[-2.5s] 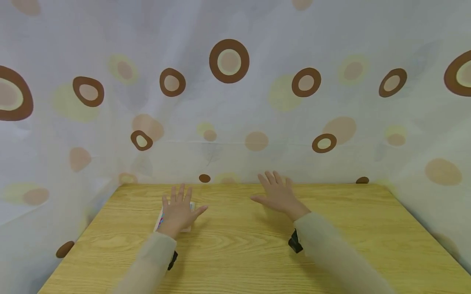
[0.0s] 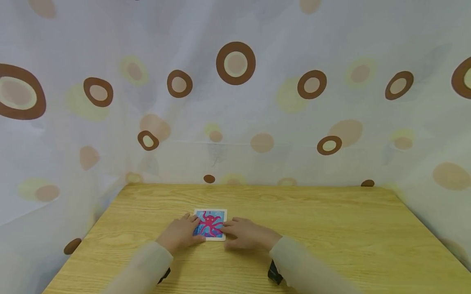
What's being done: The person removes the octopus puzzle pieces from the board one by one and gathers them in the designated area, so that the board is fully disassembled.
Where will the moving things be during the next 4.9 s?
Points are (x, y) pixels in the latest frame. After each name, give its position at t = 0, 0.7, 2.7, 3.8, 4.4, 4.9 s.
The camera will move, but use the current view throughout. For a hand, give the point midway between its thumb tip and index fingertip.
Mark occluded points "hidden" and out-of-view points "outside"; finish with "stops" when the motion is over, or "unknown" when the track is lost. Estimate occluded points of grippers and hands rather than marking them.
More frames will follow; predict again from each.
wooden octopus puzzle board: (210, 225) (254, 237) (258, 238) stops
blue corner piece with red tentacle tip: (201, 215) (201, 215) (201, 215) (246, 226) stops
left hand: (209, 226) (249, 244) unknown
right hand: (227, 233) (275, 245) (252, 224) (251, 224) (252, 220) (253, 219)

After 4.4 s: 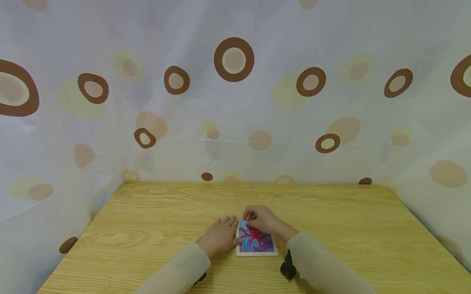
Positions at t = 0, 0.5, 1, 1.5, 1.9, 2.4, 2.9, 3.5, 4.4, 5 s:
blue corner piece with red tentacle tip: (244, 224) (244, 222) (272, 205) (286, 204) stops
right hand: (250, 219) (251, 217) (278, 200) (291, 200) (291, 200) (288, 197) (267, 205) (253, 225) (254, 224) (258, 221)

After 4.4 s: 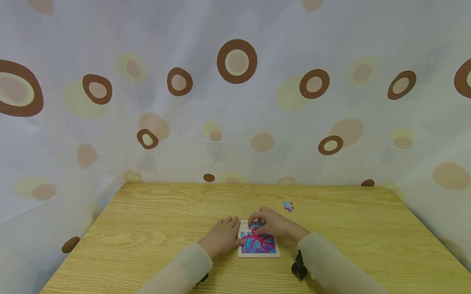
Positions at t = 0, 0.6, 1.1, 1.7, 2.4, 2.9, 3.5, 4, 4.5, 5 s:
blue edge piece with octopus head top: (256, 225) (256, 226) (255, 227) (255, 228) (274, 212) (316, 202) (334, 207) stops
right hand: (256, 225) (261, 223) (263, 224) (264, 223) (281, 207) (320, 197) (339, 202) (337, 200) (315, 192) (278, 210)

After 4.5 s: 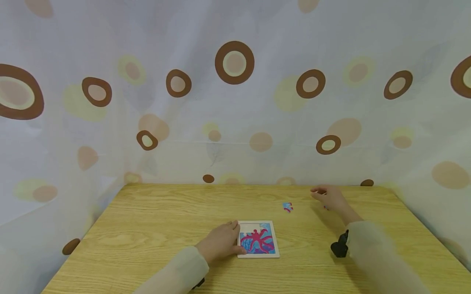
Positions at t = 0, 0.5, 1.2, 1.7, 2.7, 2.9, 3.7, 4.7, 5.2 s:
blue corner piece with red curve: (266, 227) (266, 227) (266, 227) (266, 227) (311, 200) (333, 200) (371, 209) (368, 209) (367, 209)
right hand: (313, 190) (278, 209) (266, 229) (266, 227) (315, 197) (336, 196) (373, 205) (342, 185) (299, 190)

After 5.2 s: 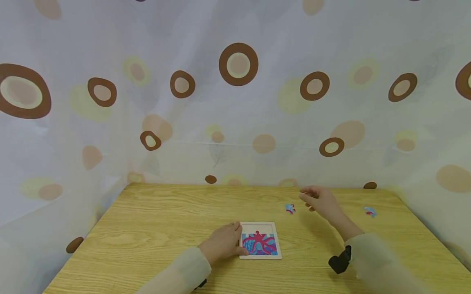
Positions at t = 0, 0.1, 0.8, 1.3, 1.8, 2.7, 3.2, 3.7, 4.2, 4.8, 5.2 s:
blue edge piece with red tentacles: (248, 238) (248, 238) (248, 238) (248, 238) (248, 238) (258, 234) (292, 237) (304, 249) (304, 248) (301, 252) (301, 252)
right hand: (302, 192) (297, 194) (256, 227) (254, 235) (256, 232) (265, 225) (296, 227) (308, 239) (307, 239) (304, 236) (285, 229)

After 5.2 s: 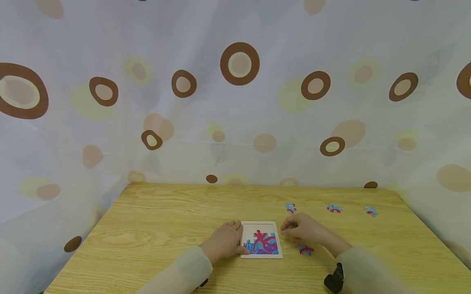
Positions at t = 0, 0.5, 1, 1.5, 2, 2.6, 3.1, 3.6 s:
right hand: (286, 228) (267, 231) (264, 231) (265, 229) stops

